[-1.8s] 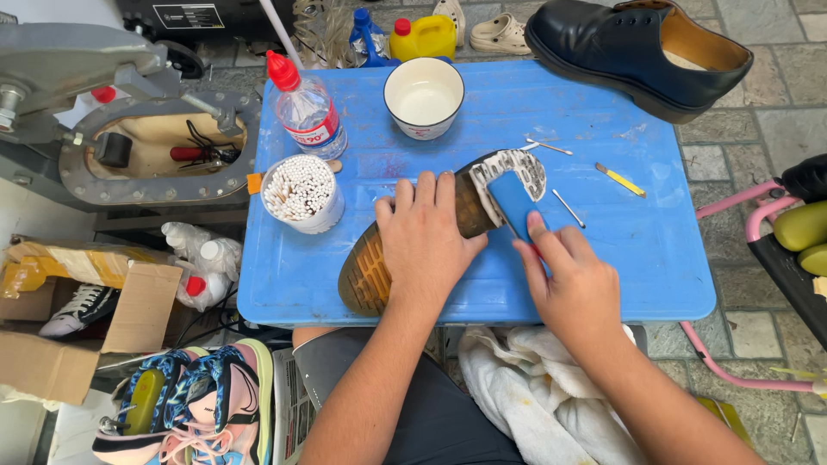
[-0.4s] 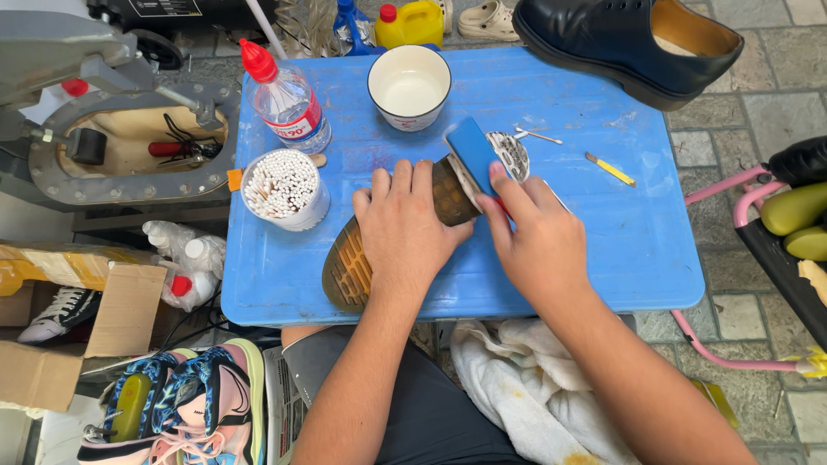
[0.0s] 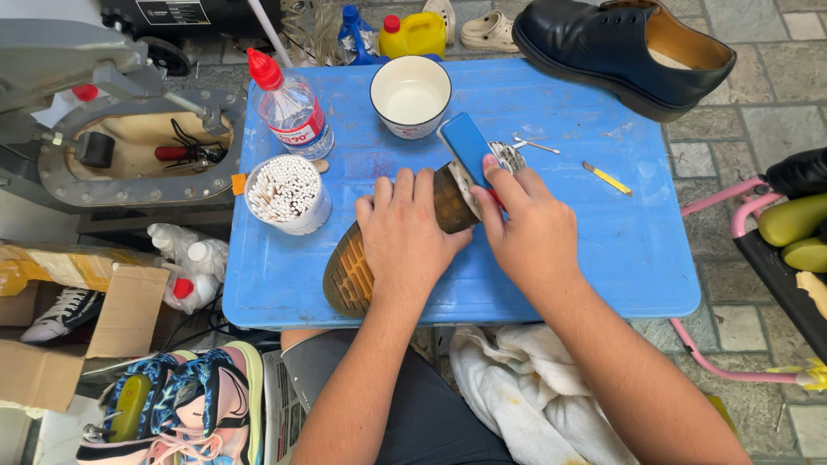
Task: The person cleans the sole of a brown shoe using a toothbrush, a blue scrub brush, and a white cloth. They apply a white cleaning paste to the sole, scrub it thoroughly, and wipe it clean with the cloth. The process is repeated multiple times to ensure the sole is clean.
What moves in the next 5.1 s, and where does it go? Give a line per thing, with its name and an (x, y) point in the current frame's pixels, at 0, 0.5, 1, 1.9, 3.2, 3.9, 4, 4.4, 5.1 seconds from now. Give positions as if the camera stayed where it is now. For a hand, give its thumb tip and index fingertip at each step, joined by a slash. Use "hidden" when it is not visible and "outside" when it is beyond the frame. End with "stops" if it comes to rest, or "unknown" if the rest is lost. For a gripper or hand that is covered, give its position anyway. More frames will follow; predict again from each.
blue and red scrub brush: (478, 168) (487, 172) (525, 158) (600, 139) (587, 143) stops
stained white cloth: (530, 394) (530, 394) (530, 394) (530, 394) (564, 393) (668, 333) (651, 313) (609, 281) (538, 333)
left hand: (467, 232)/(429, 178) (466, 232)/(430, 177) (469, 234)/(431, 178) (467, 228)/(426, 173) (470, 230)/(425, 171) (470, 233)/(427, 173) (469, 233)/(428, 173) (470, 236)/(430, 175) (446, 213)/(433, 182)
right hand: (478, 195)/(488, 164) (483, 200)/(494, 173) (514, 181)/(530, 155) (601, 171)/(607, 139) (576, 371)/(593, 326) (744, 284)/(704, 289) (733, 269)/(695, 270) (656, 201)/(627, 188) (445, 194)/(461, 146)

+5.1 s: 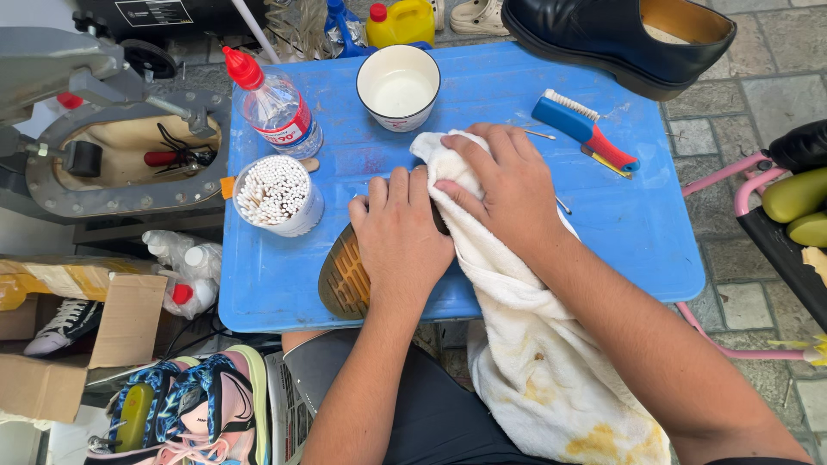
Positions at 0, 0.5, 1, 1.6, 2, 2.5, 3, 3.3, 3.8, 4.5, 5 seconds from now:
stained white cloth: (536, 329) (532, 325) (533, 323) (565, 321) (562, 303) (543, 327) (538, 332) (569, 343) (577, 340) (576, 314) (556, 315)
left hand: (439, 208)/(424, 176) (462, 209)/(426, 174) (461, 214)/(430, 177) (464, 230)/(427, 169) (462, 232)/(430, 172) (457, 214)/(432, 170) (461, 224)/(429, 167) (466, 231)/(426, 162) (468, 233)/(425, 160) (465, 233)/(423, 162) (519, 220)/(517, 165)
right hand: (437, 189)/(451, 137) (453, 186)/(453, 154) (485, 202)/(467, 181) (602, 190)/(603, 185) (652, 145)/(669, 146) (467, 236)/(453, 208) (475, 232)/(476, 206) (574, 236)/(579, 205) (565, 232)/(575, 224) (663, 160)/(642, 137) (569, 184)/(563, 163)

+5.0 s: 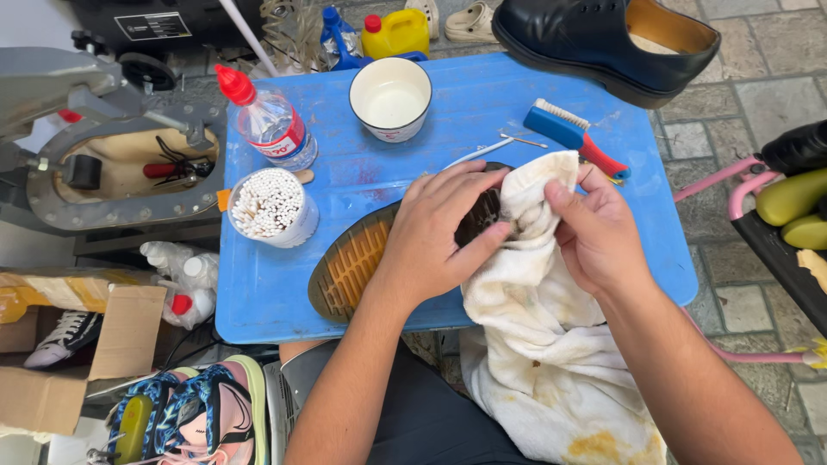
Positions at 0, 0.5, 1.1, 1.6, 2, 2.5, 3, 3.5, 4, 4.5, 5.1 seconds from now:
stained white cloth: (543, 323) (548, 346) (553, 346) (555, 340) (547, 343) (537, 344) (529, 355) (533, 351) (533, 339) (527, 349) (523, 349)
left hand: (504, 231)/(502, 178) (488, 220)/(487, 206) (485, 241)/(468, 149) (472, 253)/(464, 159) (469, 251)/(465, 165) (472, 253)/(466, 165) (470, 251)/(460, 167) (466, 245)/(456, 168) (470, 240)/(460, 167) (476, 240)/(452, 165) (473, 234)/(452, 166)
right hand: (555, 195)/(549, 175) (561, 243)/(535, 233) (594, 222)/(593, 207) (532, 205)/(533, 180) (509, 202)/(519, 193) (499, 178)/(514, 168) (509, 220)/(518, 208) (493, 213)/(498, 189) (483, 166)/(491, 152) (494, 193)/(504, 185) (481, 203)/(483, 185)

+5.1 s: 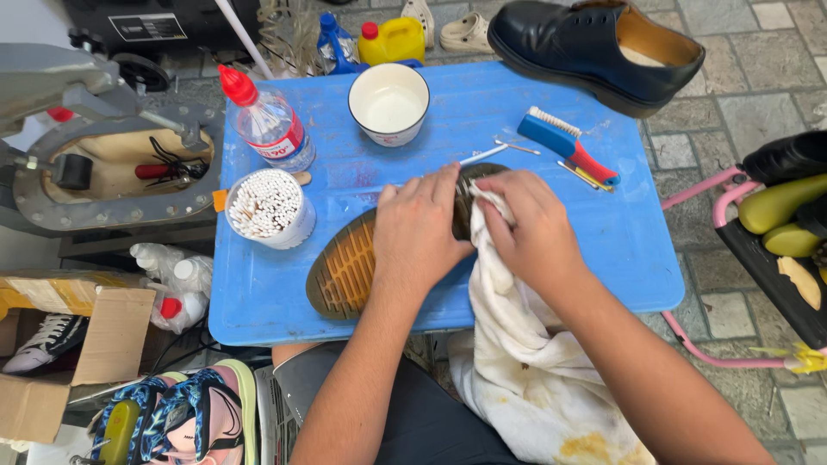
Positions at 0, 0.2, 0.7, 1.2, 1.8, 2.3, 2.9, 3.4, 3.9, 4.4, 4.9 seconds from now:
left hand: (472, 235)/(452, 167) (462, 227)/(456, 173) (460, 229)/(456, 178) (465, 219)/(437, 141) (468, 214)/(426, 128) (466, 216)/(424, 118) (468, 219)/(426, 121) (473, 222)/(426, 124) (457, 202)/(429, 129) (466, 235)/(455, 151) (480, 231)/(449, 157)
right hand: (481, 204)/(484, 186) (471, 180)/(474, 163) (470, 180)/(476, 162) (472, 194)/(479, 173) (475, 219)/(479, 200) (471, 212)/(472, 197) (465, 206)/(475, 179) (472, 189)/(476, 164) (464, 193)/(470, 170) (472, 242)/(479, 221) (482, 251)/(486, 229)

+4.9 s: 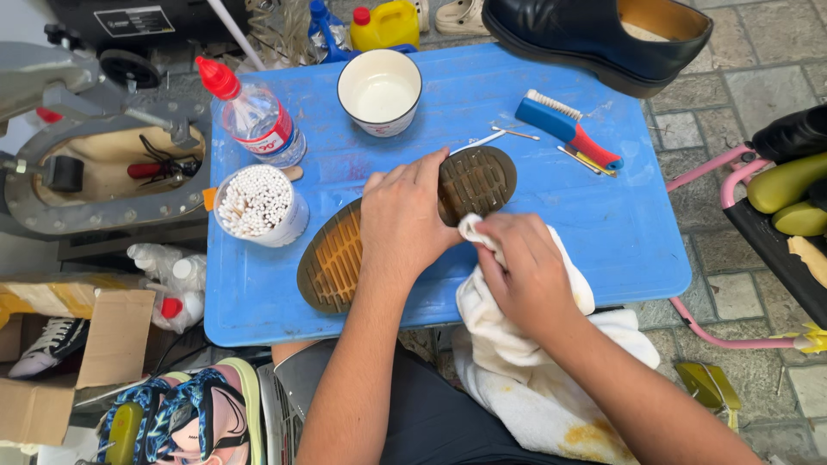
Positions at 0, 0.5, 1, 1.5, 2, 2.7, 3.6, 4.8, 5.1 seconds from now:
stained white cloth: (527, 351) (537, 342) (537, 338) (533, 346) (528, 356) (536, 355) (562, 340) (532, 343) (531, 327)
left hand: (476, 226)/(442, 150) (465, 231)/(450, 152) (468, 235)/(458, 155) (462, 207)/(459, 161) (467, 243)/(461, 168) (469, 235)/(449, 154) (452, 171)/(449, 153) (434, 186)/(442, 175) (433, 193)/(444, 176)
right hand: (478, 247)/(482, 224) (502, 211)/(514, 191) (494, 194)/(506, 175) (475, 210)/(483, 191) (483, 243)/(491, 223) (493, 256)/(497, 235) (577, 261)/(592, 255) (505, 277)/(487, 253) (497, 228)/(480, 170)

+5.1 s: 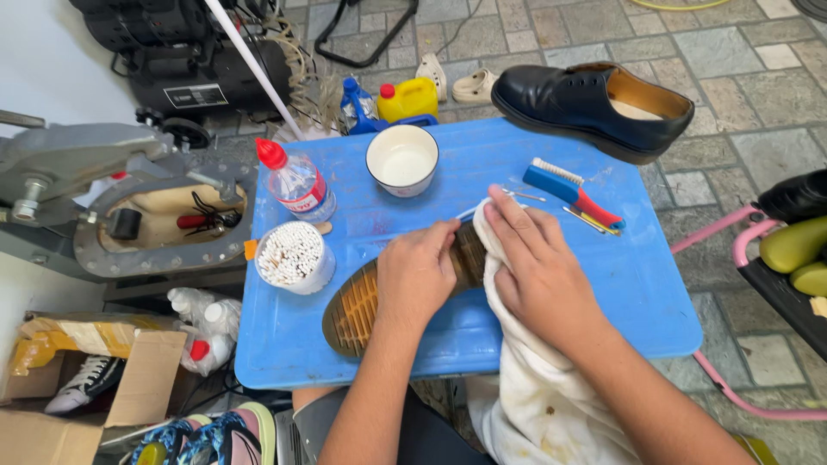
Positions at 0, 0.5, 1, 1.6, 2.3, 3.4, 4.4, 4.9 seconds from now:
brown-soled shoe: (421, 280) (423, 282) (435, 297) (424, 288) stops
stained white cloth: (536, 368) (545, 395) (549, 380) stops
cotton swab: hidden hidden hidden (256, 259) (483, 240) (505, 239) (510, 275) (511, 257)
left hand: (445, 242)/(455, 226) (446, 239)/(446, 231) (311, 244)/(300, 233) (274, 242)/(269, 240) (482, 249)/(467, 238) (490, 295)/(470, 225) stops
right hand: (504, 274)/(487, 222) (560, 312)/(550, 294) (493, 303)/(497, 220) (484, 319)/(500, 221) (502, 250)/(498, 235) (515, 247)/(524, 244) (515, 280)/(517, 269) (515, 261)/(517, 252)

